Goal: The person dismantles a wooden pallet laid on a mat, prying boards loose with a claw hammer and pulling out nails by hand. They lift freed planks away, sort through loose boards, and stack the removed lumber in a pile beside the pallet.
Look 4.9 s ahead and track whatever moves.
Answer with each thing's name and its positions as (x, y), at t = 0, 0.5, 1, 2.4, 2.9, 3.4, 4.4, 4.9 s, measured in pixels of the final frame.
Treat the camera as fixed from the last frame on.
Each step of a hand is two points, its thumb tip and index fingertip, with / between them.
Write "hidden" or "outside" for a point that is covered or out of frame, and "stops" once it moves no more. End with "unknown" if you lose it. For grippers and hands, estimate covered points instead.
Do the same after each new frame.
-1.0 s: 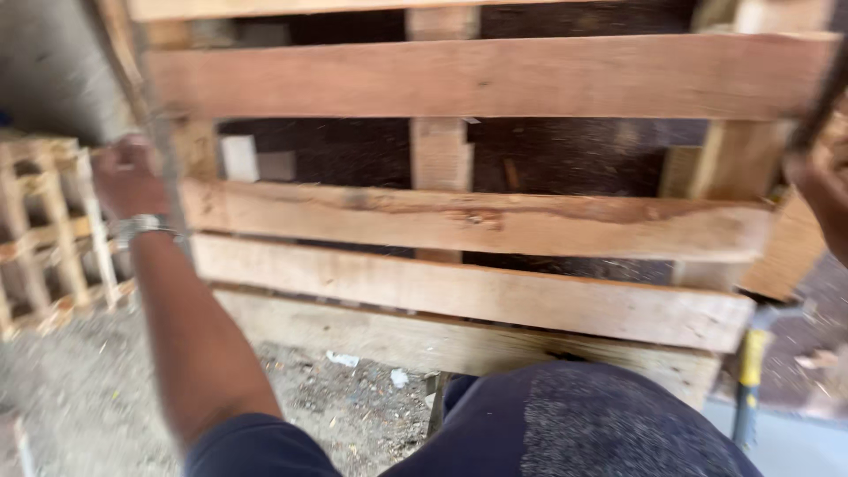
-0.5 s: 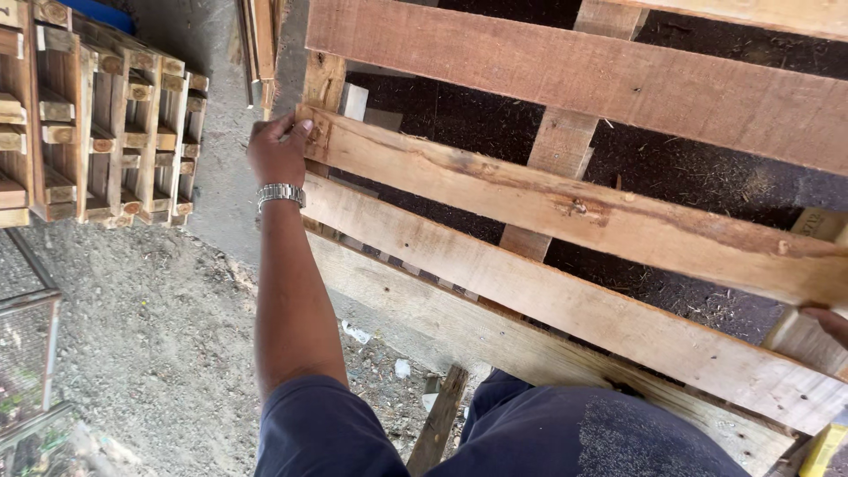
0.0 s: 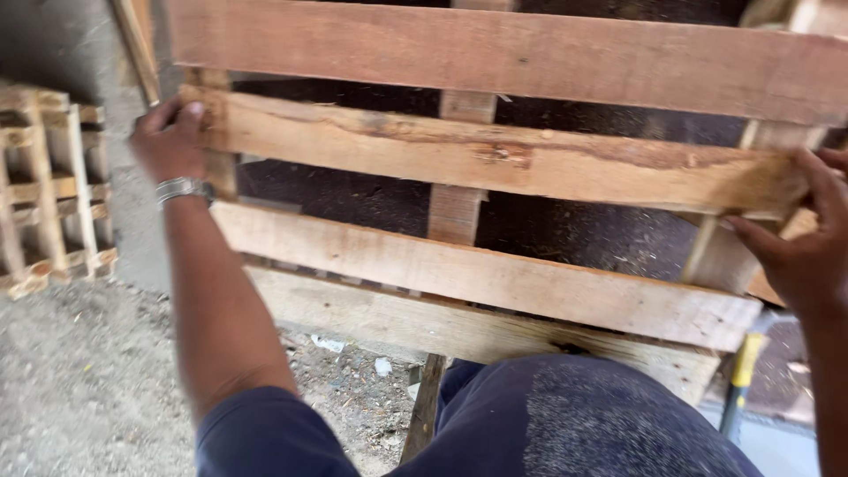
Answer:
pale cream plank: (470, 278) (470, 278) (470, 278) (477, 234) (464, 233) stops
narrow yellowish plank: hidden hidden hidden hidden outside outside (427, 288) (437, 287)
left hand: (197, 106)/(180, 100) (181, 100)/(184, 94) (189, 196)/(184, 192) (196, 197)/(186, 185) unknown
right hand: (727, 221)/(794, 170) (730, 215)/(805, 165) (652, 325)/(683, 285) (742, 259)/(757, 250) outside (687, 342)/(706, 299) (675, 361)/(723, 334) (673, 337)/(726, 328)

